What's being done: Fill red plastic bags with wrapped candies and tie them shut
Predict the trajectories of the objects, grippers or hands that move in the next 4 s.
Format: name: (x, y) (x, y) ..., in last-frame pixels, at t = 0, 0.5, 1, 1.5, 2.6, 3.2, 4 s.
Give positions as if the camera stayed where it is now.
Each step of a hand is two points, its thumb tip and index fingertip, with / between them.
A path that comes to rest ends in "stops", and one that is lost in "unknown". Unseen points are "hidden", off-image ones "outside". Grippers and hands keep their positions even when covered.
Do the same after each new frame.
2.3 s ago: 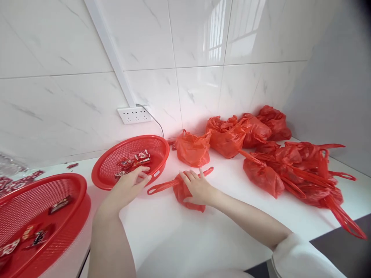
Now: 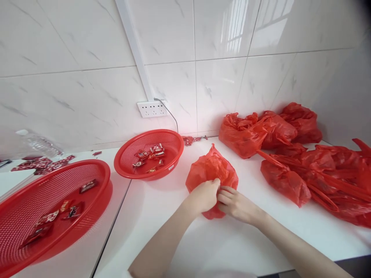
open red plastic bag: (212, 184) (211, 180) (198, 174) (189, 163) (198, 170) (196, 168) (196, 174)
crumpled red plastic bag: (212, 167) (208, 168) (201, 150) hidden (207, 136) stops
left hand: (210, 191)/(217, 191) (196, 179)/(194, 171) (197, 161)/(195, 149) (180, 155)/(177, 154) (182, 160)/(170, 173) (181, 161)/(170, 172) (212, 186)/(217, 182)
right hand: (221, 200)/(224, 209) (229, 185)/(231, 181) (210, 167)/(205, 168) unknown

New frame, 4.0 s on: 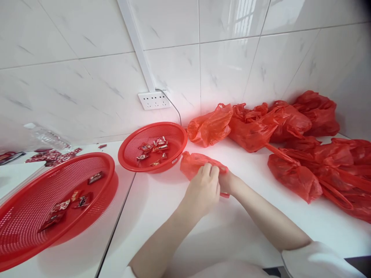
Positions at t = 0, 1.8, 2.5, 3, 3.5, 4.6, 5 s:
open red plastic bag: (200, 168) (203, 184) (194, 190) (194, 188) (191, 192) (194, 186) (194, 186)
small round red basket: (153, 147) (153, 147) (153, 147) (154, 149) (158, 142) (167, 132) (165, 132)
left hand: (217, 181)/(221, 177) (192, 199)/(198, 183) unknown
right hand: (202, 185)/(202, 182) (213, 193)/(198, 181) (213, 196)/(197, 179) (208, 185)/(199, 174) (202, 187)/(191, 181) (197, 160)/(196, 161) (199, 155)/(202, 158)

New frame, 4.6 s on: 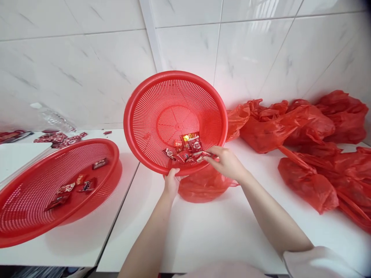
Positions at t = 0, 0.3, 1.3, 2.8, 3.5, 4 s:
small round red basket: (176, 124) (173, 123) (171, 123) (175, 123) (172, 121) (168, 115)
dark red candy with white ends: (200, 156) (204, 155) (212, 158) (208, 147) (209, 172) (197, 180)
right hand: (206, 157)/(204, 158) (209, 152)/(210, 155) (210, 154)/(213, 155) (213, 145)/(213, 142) (205, 178)/(201, 174) (207, 160)/(203, 160)

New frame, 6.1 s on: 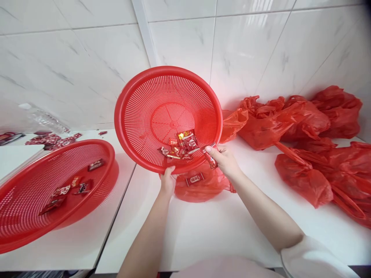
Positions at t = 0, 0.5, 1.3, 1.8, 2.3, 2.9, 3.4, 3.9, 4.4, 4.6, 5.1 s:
small round red basket: (169, 120) (171, 122) (155, 120) (181, 116) (170, 122) (169, 124) (192, 130) (172, 123) (153, 119) (155, 119) (159, 120)
red and white patterned candy: (210, 158) (211, 142) (192, 172) hidden hidden hidden hidden hidden (192, 170) stops
small red wrapped candy: (185, 155) (185, 155) (185, 155) (192, 157) (195, 158) (204, 180) stops
orange-red candy packet with gold edges: (173, 156) (173, 156) (173, 156) (173, 156) (173, 156) (173, 156) (194, 156) (201, 152) (211, 155) (206, 155) (206, 157)
left hand: (174, 165)/(173, 159) (175, 166)/(173, 158) (171, 165)/(169, 156) (182, 169)/(179, 160) (177, 166)/(173, 157) (178, 167)/(175, 160) (194, 175)/(192, 168) (180, 167)/(176, 160) (173, 165)/(168, 156) (173, 165)/(168, 156) (174, 166)/(172, 158)
right hand: (205, 148)/(216, 161) (206, 146)/(204, 151) (200, 177)/(197, 171) (192, 166)/(190, 156) (197, 162)/(190, 155) (203, 161)/(201, 167) (196, 159)/(191, 152) (207, 150)/(206, 148) (211, 143)/(209, 145) (206, 148)/(204, 140) (203, 147)/(198, 151)

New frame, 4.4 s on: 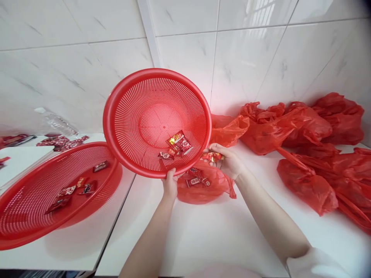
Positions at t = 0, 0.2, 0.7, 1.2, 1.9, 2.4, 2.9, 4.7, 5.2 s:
small round red basket: (158, 124) (160, 123) (163, 124) (169, 126) (162, 123) (169, 121) (196, 126) hidden (171, 122)
orange-red candy packet with gold edges: (212, 158) (208, 157) (208, 159) (207, 156) (207, 170) (192, 184) stops
small dark red and white candy: (165, 155) (165, 155) (165, 155) (165, 155) (165, 155) (165, 155) (191, 165) hidden hidden
red candy packet with white lettering: (184, 145) (184, 145) (184, 145) (184, 145) (184, 145) (184, 145) (184, 145) (208, 152) (216, 148)
left hand: (175, 167)/(171, 159) (176, 168)/(170, 159) (177, 169)/(175, 161) (178, 169)/(175, 164) (175, 169)/(172, 163) (180, 170)/(176, 161) (191, 177)/(190, 170) unknown
right hand: (212, 147)/(211, 149) (208, 151)/(206, 144) (205, 150)/(200, 154) (204, 150)/(198, 150) (200, 156)/(207, 172) (203, 159)/(198, 158) (193, 171)/(188, 167) (205, 153)/(204, 151) (212, 149)/(208, 143)

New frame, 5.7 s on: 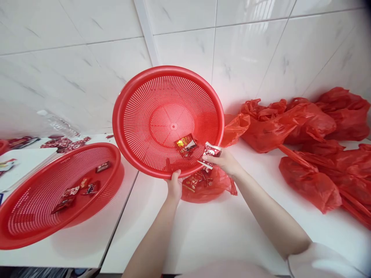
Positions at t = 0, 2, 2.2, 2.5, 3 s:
small round red basket: (169, 123) hidden (196, 124) (177, 121) (179, 122)
red candy packet with white lettering: (210, 155) hidden (206, 181) stops
shiny red and gold candy packet: (185, 143) (206, 148) (203, 143) (206, 141) (206, 153)
right hand: (203, 156)/(202, 152) (206, 157)/(209, 153) (208, 149)/(207, 150) (213, 146)/(213, 147) (209, 152)/(208, 143)

